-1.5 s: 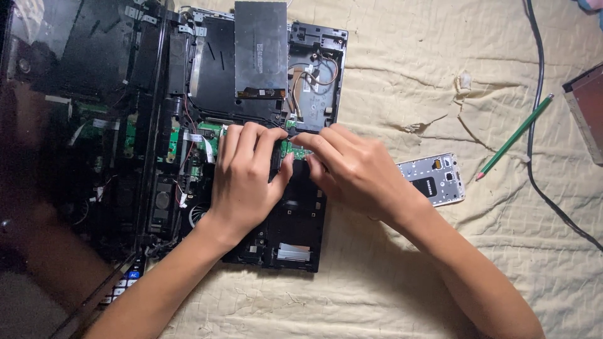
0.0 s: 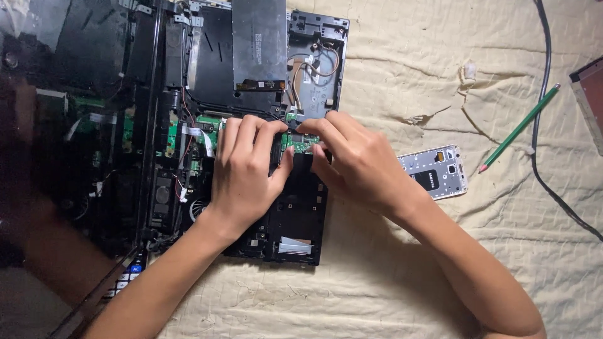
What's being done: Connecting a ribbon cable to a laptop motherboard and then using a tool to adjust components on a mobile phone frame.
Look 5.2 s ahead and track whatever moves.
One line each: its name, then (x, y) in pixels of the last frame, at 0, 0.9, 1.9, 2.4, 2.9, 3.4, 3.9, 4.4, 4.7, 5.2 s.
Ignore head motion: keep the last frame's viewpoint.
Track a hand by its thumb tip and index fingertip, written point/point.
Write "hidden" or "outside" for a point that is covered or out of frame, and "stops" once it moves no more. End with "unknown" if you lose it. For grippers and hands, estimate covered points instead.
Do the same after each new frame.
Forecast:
right hand: (314, 144)/(300, 129) (317, 142)/(305, 121) (315, 144)/(307, 135) (322, 149)/(302, 139) (305, 152)/(308, 141) (324, 147)/(299, 127) (310, 149)/(309, 135) (309, 150)/(314, 138) (318, 146)/(305, 138) (321, 146)/(303, 132)

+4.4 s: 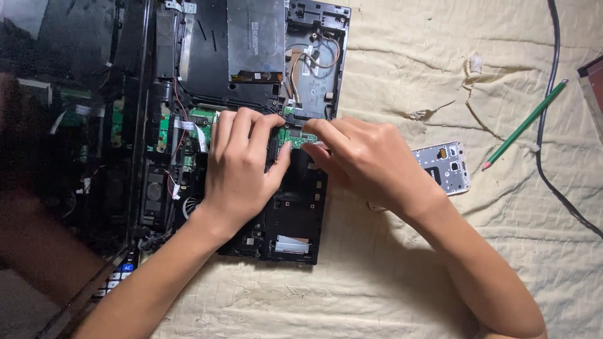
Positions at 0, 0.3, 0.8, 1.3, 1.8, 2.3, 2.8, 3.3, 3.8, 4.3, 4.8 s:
right hand: (308, 146)/(313, 133) (317, 142)/(303, 133) (320, 141)/(302, 126) (313, 140)/(306, 129) (309, 143)/(303, 130) (321, 144)/(302, 120) stops

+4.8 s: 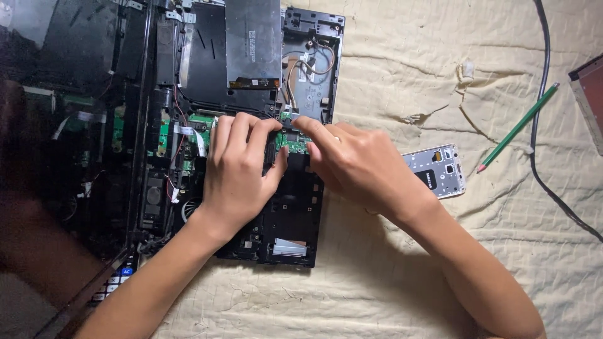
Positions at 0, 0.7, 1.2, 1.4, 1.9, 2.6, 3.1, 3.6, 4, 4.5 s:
right hand: (318, 143)/(300, 125) (319, 145)/(300, 129) (321, 144)/(301, 126) (320, 144)/(302, 128) (321, 144)/(302, 128) (317, 144)/(301, 127) (318, 143)/(301, 127) (318, 145)/(301, 126) (305, 144)/(296, 123) (307, 142)/(303, 136)

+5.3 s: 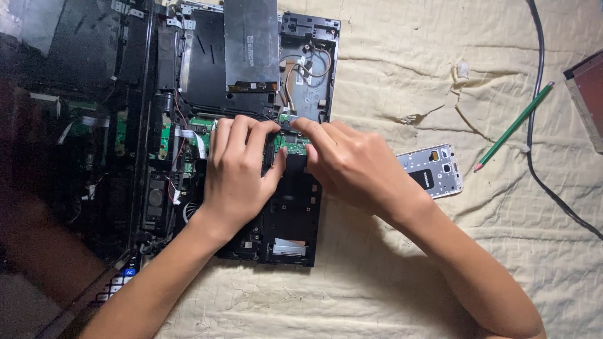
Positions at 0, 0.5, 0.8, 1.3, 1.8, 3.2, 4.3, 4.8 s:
left hand: (280, 146)/(274, 128) (279, 146)/(274, 129) (280, 146)/(274, 129) (279, 146)/(274, 129) (280, 147)/(275, 129) (280, 147)/(274, 130) (346, 217)/(316, 157) (389, 210)/(388, 162)

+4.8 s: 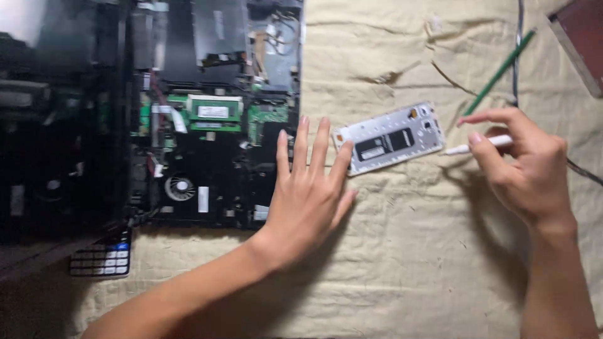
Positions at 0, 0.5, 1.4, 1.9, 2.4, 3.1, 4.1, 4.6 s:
white pen-like tool: (481, 145) (445, 132) (442, 146) stops
left hand: (356, 190)/(349, 143) (351, 194)/(358, 158) (361, 208)/(367, 174) stops
right hand: (471, 137)/(468, 124) (438, 123)/(438, 114) (432, 139)/(420, 122) (430, 141)/(419, 124) (429, 140)/(421, 124) stops

